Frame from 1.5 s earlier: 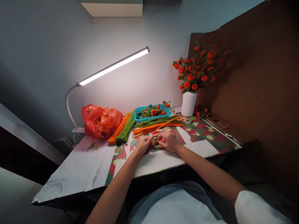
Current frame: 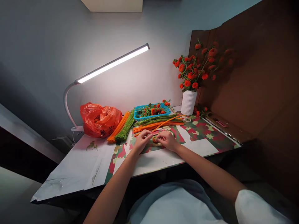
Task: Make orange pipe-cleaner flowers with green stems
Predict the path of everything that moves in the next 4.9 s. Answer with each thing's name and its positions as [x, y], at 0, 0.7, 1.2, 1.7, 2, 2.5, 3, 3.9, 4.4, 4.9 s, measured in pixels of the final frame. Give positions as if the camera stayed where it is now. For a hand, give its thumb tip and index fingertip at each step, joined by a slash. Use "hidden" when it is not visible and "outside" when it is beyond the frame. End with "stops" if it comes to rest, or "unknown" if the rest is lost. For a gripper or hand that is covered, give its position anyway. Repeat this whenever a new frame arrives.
small green leaf: hidden hidden hidden [222, 115] [197, 128] [191, 127] [191, 123] [154, 129] [157, 131] [155, 135]
left hand: [153, 135]/[153, 136] [155, 137]/[154, 138] [164, 132]/[160, 133] [179, 132]/[173, 131] [185, 128]/[177, 128] [187, 124]/[181, 125] [190, 127]/[184, 126] [156, 129]/[153, 126] [158, 137]/[158, 135] [154, 138]/[154, 139]
right hand: [156, 139]/[156, 141] [156, 138]/[156, 141] [221, 120]/[226, 122] [223, 115]/[224, 118] [200, 125]/[196, 133] [195, 127]/[194, 135] [195, 124]/[195, 132] [153, 134]/[151, 135] [159, 131]/[159, 133] [159, 138]/[159, 141]

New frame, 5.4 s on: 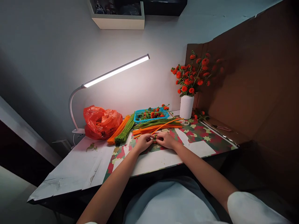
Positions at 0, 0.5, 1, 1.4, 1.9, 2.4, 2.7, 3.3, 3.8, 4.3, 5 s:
left hand: [153, 141]/[155, 139] [156, 138]/[156, 139] [155, 137]/[155, 139] [155, 138]/[155, 139] [155, 139]/[155, 141] [155, 139]/[155, 140] [155, 138]/[154, 139] [156, 140]/[157, 140] [157, 143]/[157, 139] [156, 140]/[154, 135] [153, 133]/[153, 134]
right hand: [157, 140]/[158, 143] [157, 139]/[158, 141] [157, 137]/[156, 138] [157, 138]/[157, 140] [159, 139]/[157, 140] [157, 139]/[156, 141] [158, 139]/[157, 140] [157, 139]/[156, 138] [156, 138]/[156, 138] [156, 136]/[157, 136] [156, 132]/[158, 133]

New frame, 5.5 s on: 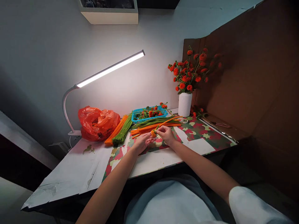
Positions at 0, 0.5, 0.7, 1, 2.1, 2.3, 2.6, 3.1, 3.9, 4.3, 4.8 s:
orange pipe-cleaner flower with green stem: [153, 134] [153, 133] [152, 133] [152, 133] [151, 135] [151, 135] [152, 131] [152, 133] [153, 136] [151, 140] [149, 141]
left hand: [153, 133]/[153, 134] [152, 131]/[153, 133] [155, 136]/[152, 131] [151, 130]/[152, 135] [151, 131]/[153, 134] [150, 131]/[153, 135] [154, 133]/[152, 135] [151, 131]/[149, 133] [154, 139]/[153, 141] [154, 136]/[153, 139] [152, 137]/[151, 139]
right hand: [155, 131]/[159, 131] [154, 132]/[157, 129] [154, 131]/[157, 130] [154, 132]/[154, 131] [154, 133]/[154, 134] [153, 133]/[154, 135] [154, 130]/[156, 133] [154, 132]/[155, 134] [156, 135]/[156, 138] [153, 135]/[152, 135] [153, 135]/[152, 136]

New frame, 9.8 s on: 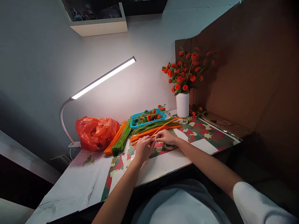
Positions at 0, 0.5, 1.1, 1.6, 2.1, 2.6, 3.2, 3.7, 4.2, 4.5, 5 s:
orange pipe-cleaner flower with green stem: [150, 145] [152, 146] [154, 151] [154, 148] [152, 149] [152, 153] [153, 149] [153, 149] [153, 149] [153, 154] [150, 153]
left hand: [155, 142]/[156, 144] [156, 142]/[157, 144] [156, 145]/[159, 149] [156, 142]/[156, 144] [156, 143]/[158, 147] [156, 146]/[158, 150] [156, 142]/[158, 145] [157, 141]/[156, 144] [157, 142]/[155, 145] [156, 146]/[158, 151] [155, 144]/[157, 150]

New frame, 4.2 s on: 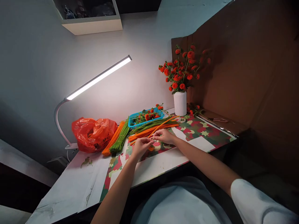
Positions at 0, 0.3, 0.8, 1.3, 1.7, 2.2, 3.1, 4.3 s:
orange pipe-cleaner flower with green stem: [151, 148] [152, 153] [148, 152] [147, 151] [148, 150] [148, 154] [146, 119] hidden
roll of green floral tape: [167, 146] [167, 146] [167, 146] [167, 146] hidden hidden hidden [154, 135]
left hand: [156, 141]/[154, 144] [154, 145]/[156, 150] [153, 143]/[156, 149] [154, 143]/[154, 149] [155, 142]/[154, 148] [152, 144]/[152, 147] [147, 123]/[149, 125] [147, 133]/[148, 138]
right hand: [152, 139]/[153, 139] [153, 141]/[153, 143] [152, 142]/[153, 143] [153, 141]/[152, 143] [153, 140]/[154, 142] [154, 142]/[152, 144] [149, 138]/[147, 136] [154, 136]/[149, 131]

